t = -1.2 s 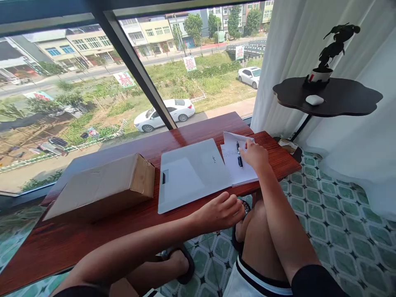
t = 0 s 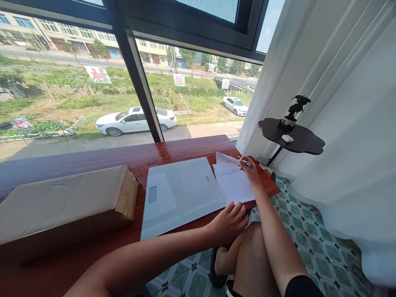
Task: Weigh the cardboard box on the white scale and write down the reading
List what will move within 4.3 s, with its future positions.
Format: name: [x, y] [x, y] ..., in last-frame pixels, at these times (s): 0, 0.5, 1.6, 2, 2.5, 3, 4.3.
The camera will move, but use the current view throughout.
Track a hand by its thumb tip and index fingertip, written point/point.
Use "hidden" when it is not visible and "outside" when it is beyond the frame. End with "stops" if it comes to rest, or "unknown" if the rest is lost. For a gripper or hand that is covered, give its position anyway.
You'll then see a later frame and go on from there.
black pen: [246, 163] [254, 167] [253, 167] [249, 167] stops
right hand: [240, 160]/[241, 161] [243, 162]/[242, 165] [236, 166]/[241, 171] stops

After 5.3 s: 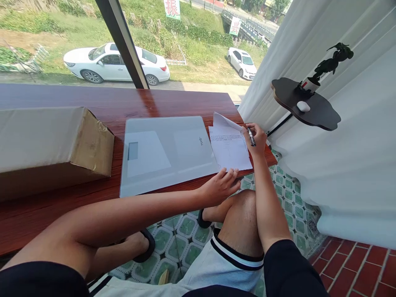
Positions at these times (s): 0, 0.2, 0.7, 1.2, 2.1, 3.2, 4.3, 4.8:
brown cardboard box: [54, 148] [54, 148] [54, 148] [54, 148] [54, 148] [54, 148] [22, 155] outside
black pen: [251, 137] [239, 132] [224, 129] stops
left hand: [227, 192]/[239, 181] [227, 191]/[238, 181] [228, 190]/[240, 181] [225, 193]/[235, 185] [35, 170]/[44, 152] outside outside outside
right hand: [244, 127]/[246, 127] [241, 131]/[242, 126] [235, 131]/[234, 127] [230, 119]/[226, 127] [174, 138]/[172, 142] [103, 156]/[107, 140] [90, 155]/[89, 146] [71, 153]/[73, 148]

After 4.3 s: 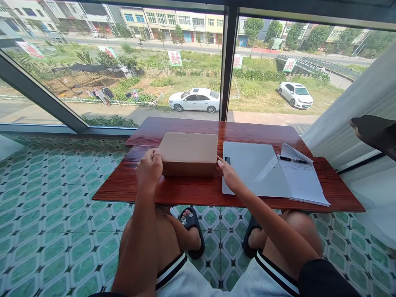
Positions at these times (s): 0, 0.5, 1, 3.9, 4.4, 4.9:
brown cardboard box: [188, 153] [187, 152] [194, 145] [266, 155] [267, 152] [267, 152]
left hand: [156, 151]/[160, 152] [154, 149]/[161, 152] [158, 146]/[159, 139] [242, 159]/[236, 147] [243, 162]/[241, 144] [244, 206]/[252, 164]
right hand: [218, 160]/[212, 154] [219, 158]/[210, 154] [231, 151]/[220, 146] [300, 151]/[287, 161] [296, 155]/[292, 144] [241, 184]/[232, 155]

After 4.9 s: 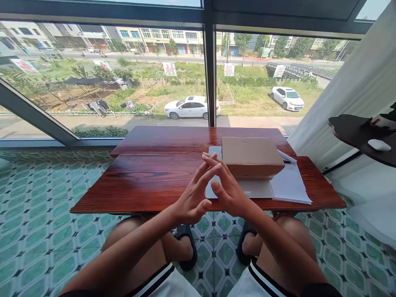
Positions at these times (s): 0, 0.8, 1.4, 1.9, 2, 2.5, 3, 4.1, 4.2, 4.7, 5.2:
left hand: [210, 208]/[220, 166] [221, 192]/[226, 188] [197, 213]/[204, 231] [192, 216]/[204, 230] [193, 217]/[204, 230] [196, 217]/[206, 229] [193, 196]/[186, 210] stops
right hand: [208, 186]/[201, 159] [214, 214]/[214, 204] [214, 206]/[224, 206] [212, 208]/[220, 206] [211, 205]/[220, 205] [212, 203]/[223, 206] [220, 199]/[221, 198] [218, 202]/[221, 197] stops

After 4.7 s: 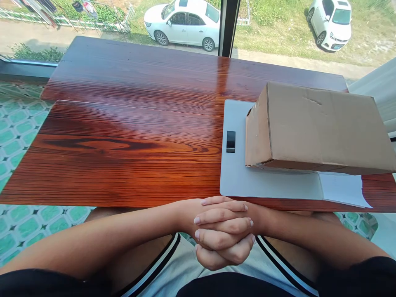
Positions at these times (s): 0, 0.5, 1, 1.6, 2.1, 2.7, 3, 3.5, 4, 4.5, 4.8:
left hand: [205, 203]/[190, 217] [206, 203]/[190, 215] [205, 204]/[192, 213] [205, 204]/[191, 217] [205, 204]/[190, 219] [204, 206]/[190, 215] [203, 205]/[191, 216] [204, 204]/[192, 209] [203, 204]/[190, 211] [203, 204]/[192, 209] [203, 204]/[193, 208]

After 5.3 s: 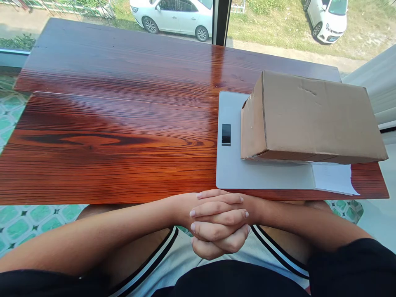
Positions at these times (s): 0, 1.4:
left hand: [199, 198]/[189, 202] [202, 193]/[204, 220]

